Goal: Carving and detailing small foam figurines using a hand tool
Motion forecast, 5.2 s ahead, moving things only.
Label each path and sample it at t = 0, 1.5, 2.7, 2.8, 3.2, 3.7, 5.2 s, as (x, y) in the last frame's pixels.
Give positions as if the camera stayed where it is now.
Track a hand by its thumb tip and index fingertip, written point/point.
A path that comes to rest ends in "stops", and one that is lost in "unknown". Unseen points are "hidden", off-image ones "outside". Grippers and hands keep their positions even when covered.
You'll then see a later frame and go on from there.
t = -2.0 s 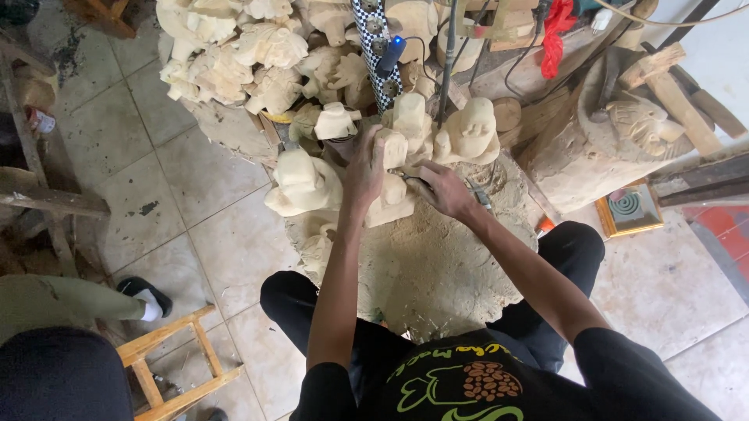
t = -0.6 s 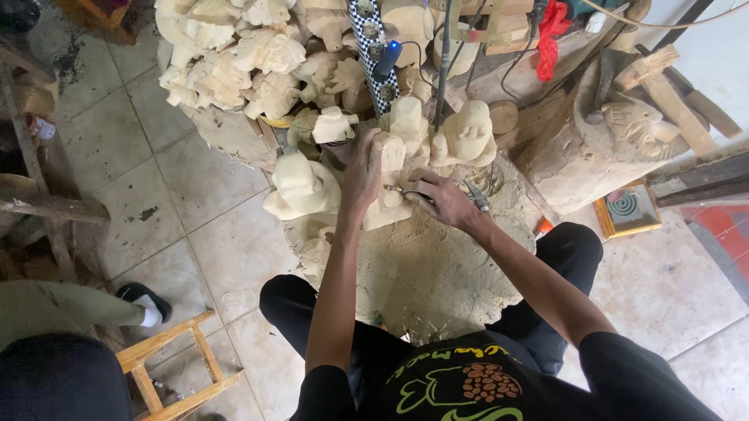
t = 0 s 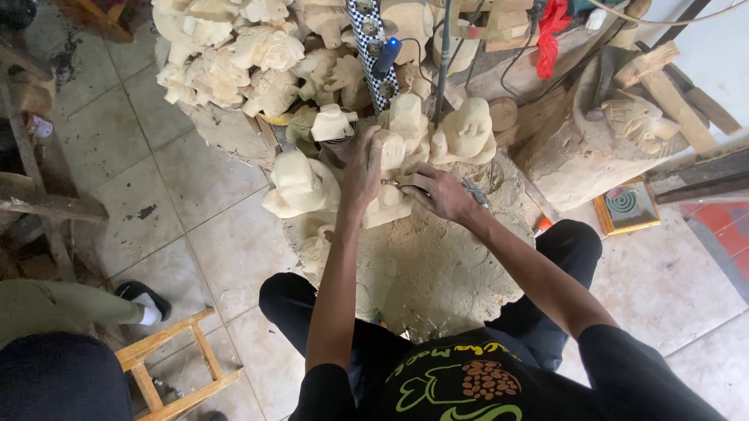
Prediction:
black handheld rotary carving tool: (417, 191) (422, 194) (417, 191) (417, 197) (421, 201) (424, 194) (422, 157)
left hand: (377, 141)/(382, 125) (378, 139)/(382, 124) (378, 139)/(383, 124) (379, 140)/(383, 124) (379, 138)/(383, 124) (379, 140)/(383, 125) (405, 159)/(378, 121)
right hand: (404, 189)/(400, 184) (413, 195)/(408, 188) (405, 192)/(404, 188) (406, 198)/(405, 198) (414, 201)/(411, 197) (416, 195)/(412, 189) (416, 159)/(417, 154)

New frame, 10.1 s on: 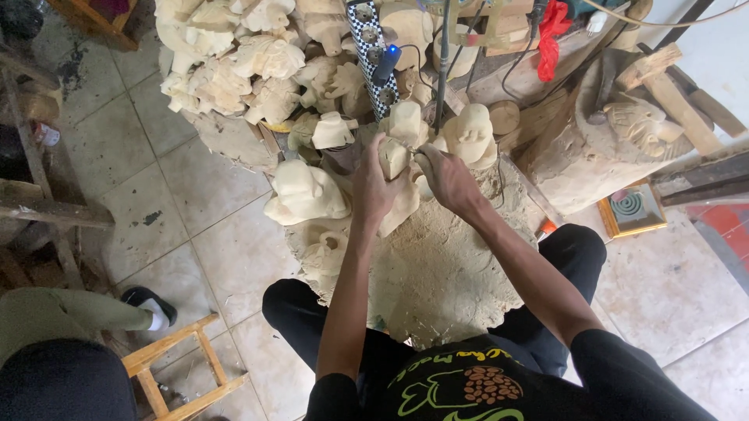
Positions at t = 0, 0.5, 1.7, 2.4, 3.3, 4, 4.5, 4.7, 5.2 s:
black handheld rotary carving tool: (423, 161) (411, 172) (415, 174) (419, 169) (421, 171) (428, 163) (423, 170) stops
left hand: (411, 169)/(384, 131) (406, 173)/(383, 129) (410, 172)/(386, 127) (410, 175)/(388, 129) (410, 176)/(387, 129) (410, 184)/(396, 133) (411, 188)/(406, 137) stops
right hand: (415, 160)/(415, 159) (401, 173)/(406, 174) (407, 171)/(409, 163) (407, 167)/(413, 157) (411, 167)/(415, 159) (415, 161)/(420, 152) (413, 169)/(412, 164) stops

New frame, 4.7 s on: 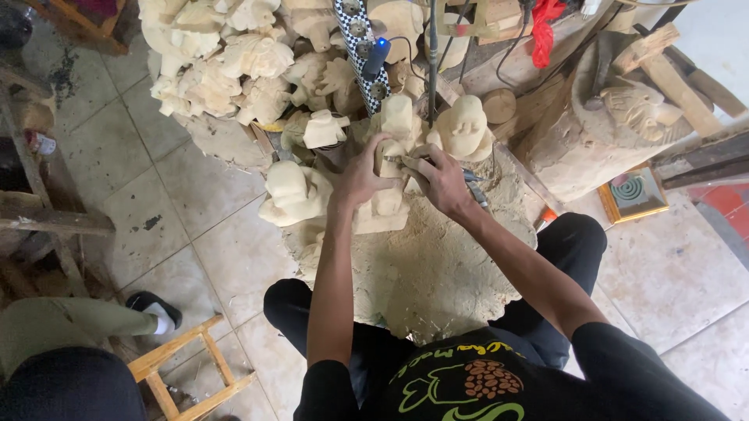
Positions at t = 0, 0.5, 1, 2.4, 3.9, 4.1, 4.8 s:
black handheld rotary carving tool: (415, 166) (418, 165) (413, 170) (414, 172) (410, 181) stops
left hand: (406, 186)/(397, 134) (401, 185)/(393, 136) (404, 187)/(397, 134) (372, 143)/(388, 134) stops
right hand: (405, 167)/(405, 163) (407, 166)/(408, 160) (402, 172)/(400, 166) (404, 174)/(403, 169) (398, 185)/(396, 180) stops

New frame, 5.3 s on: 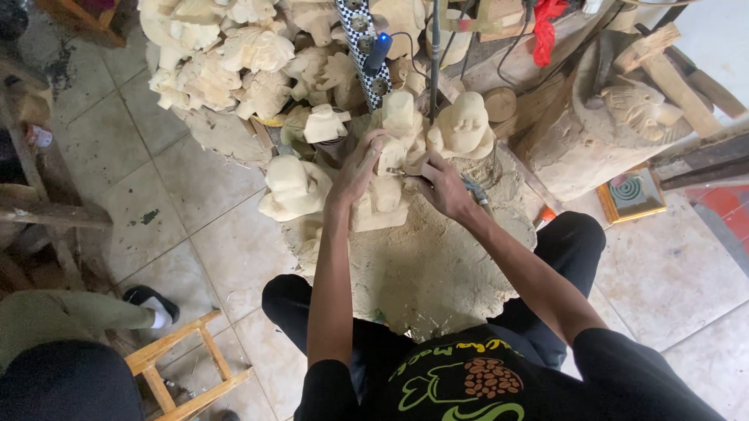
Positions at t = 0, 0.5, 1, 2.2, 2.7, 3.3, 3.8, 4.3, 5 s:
black handheld rotary carving tool: (418, 178) (425, 180) (422, 169) (421, 167) (423, 170) (416, 173) (413, 165) (422, 152) (417, 160)
left hand: (381, 140)/(389, 126) (387, 145)/(390, 128) (378, 146)/(384, 130) (379, 147)/(384, 129) (378, 146)/(384, 129) (383, 149)/(387, 132) (370, 144)/(385, 133) (390, 169)/(388, 135) (406, 169)/(391, 131)
right hand: (409, 176)/(408, 172) (409, 179)/(413, 175) (410, 171)/(420, 170) (407, 172)/(412, 166) (408, 175)/(420, 173) (398, 178)/(410, 175) (397, 169)/(408, 165) (402, 155)/(417, 151) (402, 165)/(406, 160)

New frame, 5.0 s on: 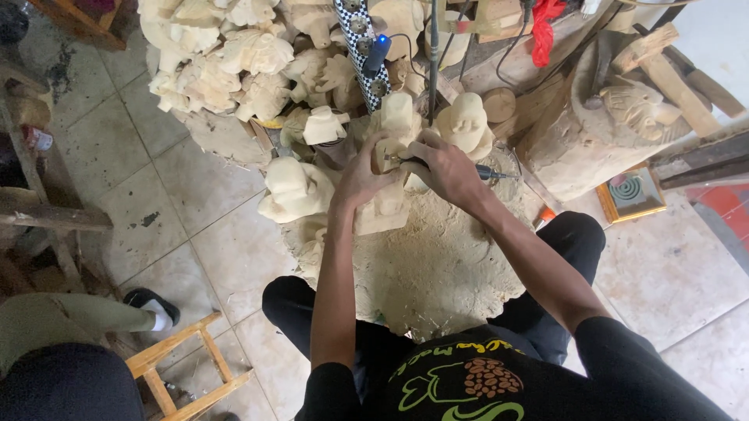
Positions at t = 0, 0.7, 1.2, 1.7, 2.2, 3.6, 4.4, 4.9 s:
black handheld rotary carving tool: (417, 161) (416, 165) (416, 163) (413, 171) (428, 157) (427, 168) (419, 183) (415, 182)
left hand: (406, 170)/(391, 132) (403, 173)/(390, 131) (405, 173)/(392, 129) (397, 177)/(390, 133) (403, 175)/(392, 129) (395, 177)/(384, 132) (368, 147)/(381, 135) (368, 144)/(378, 131)
right hand: (402, 166)/(406, 161) (400, 166)/(403, 161) (400, 169)/(405, 163) (398, 174)/(404, 167) (411, 159)/(417, 152) (415, 171)/(420, 162) (406, 186)/(409, 177) (402, 187)/(410, 180)

